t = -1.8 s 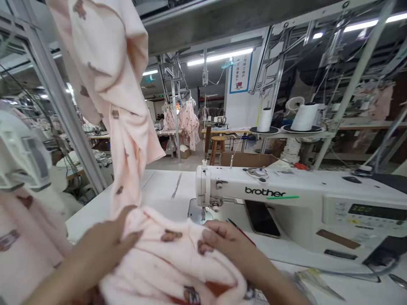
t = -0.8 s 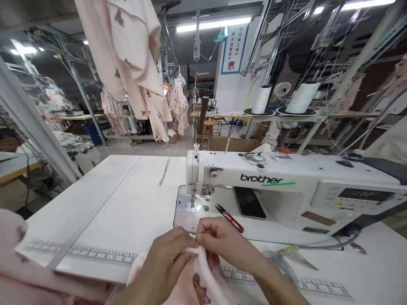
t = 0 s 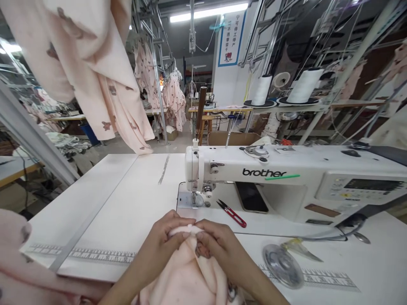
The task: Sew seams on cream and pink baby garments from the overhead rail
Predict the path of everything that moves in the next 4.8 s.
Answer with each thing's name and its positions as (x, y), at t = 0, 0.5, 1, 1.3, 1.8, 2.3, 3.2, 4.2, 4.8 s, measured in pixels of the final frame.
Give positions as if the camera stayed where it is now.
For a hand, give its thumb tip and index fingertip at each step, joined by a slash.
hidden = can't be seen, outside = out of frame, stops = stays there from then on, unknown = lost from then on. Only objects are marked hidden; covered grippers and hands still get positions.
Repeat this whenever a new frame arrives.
pink bear-print baby garment: (186, 273) (191, 253) (191, 255) (192, 255) (192, 245) (193, 245) (192, 250) (192, 258) (193, 255)
left hand: (190, 231)/(193, 226) (197, 208)/(192, 210) (191, 202)/(191, 204) (190, 200)/(192, 204) (188, 200)/(191, 201) (188, 200)/(191, 200) (188, 197)/(191, 198) stops
right hand: (196, 230)/(195, 244) (202, 208)/(202, 216) (203, 202)/(203, 205) (205, 202)/(204, 204) (206, 203)/(204, 205) (207, 203)/(204, 204) (205, 201)/(203, 203) (204, 198)/(203, 202) (204, 198)/(203, 202)

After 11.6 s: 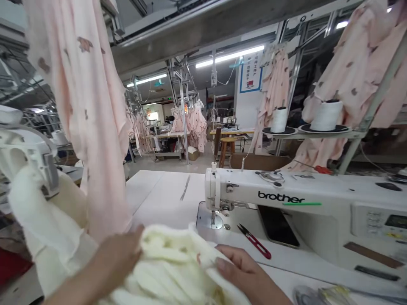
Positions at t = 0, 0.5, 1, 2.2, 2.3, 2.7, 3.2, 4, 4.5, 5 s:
cream baby garment: (175, 269) (212, 279) (212, 288) (208, 273) (208, 264) (206, 273) stops
left hand: (139, 251)/(146, 230) (209, 244)/(212, 254) (207, 253)/(213, 260) (210, 233)/(212, 236) (215, 223)/(212, 228) (209, 221)/(210, 224) (211, 217)/(213, 219) (211, 216)/(212, 219) (209, 215)/(211, 216) (210, 214)/(212, 215)
right hand: (220, 259)/(207, 261) (230, 256)/(224, 262) (218, 259)/(218, 260) (217, 239)/(211, 241) (217, 226)/(220, 233) (219, 224)/(221, 228) unknown

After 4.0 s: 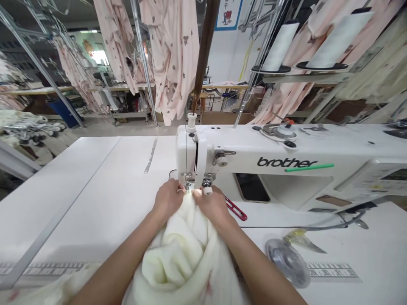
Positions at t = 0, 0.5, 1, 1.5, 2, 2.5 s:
cream baby garment: (183, 254) (181, 255) (182, 252) (182, 247) (184, 246) (183, 243)
right hand: (197, 190)/(196, 193) (200, 191)/(196, 194) (198, 188)/(196, 192) (199, 190)/(198, 190) (204, 185)/(199, 187) (204, 184)/(198, 187)

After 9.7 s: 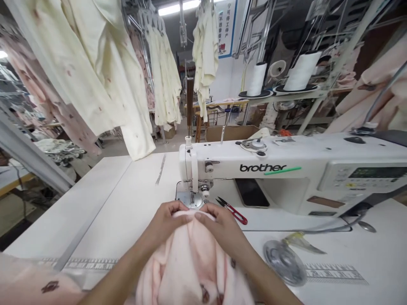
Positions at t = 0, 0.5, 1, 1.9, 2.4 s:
pink printed baby garment: (191, 264) (195, 252) (195, 252) (195, 258) (196, 260)
left hand: (194, 216)/(189, 219) (189, 201)/(191, 203) (188, 199)/(190, 201) (187, 198)/(190, 199) (187, 196)/(189, 196)
right hand: (198, 214)/(203, 223) (202, 201)/(203, 204) (204, 200)/(203, 203) (204, 199)/(202, 202) (204, 197)/(203, 200)

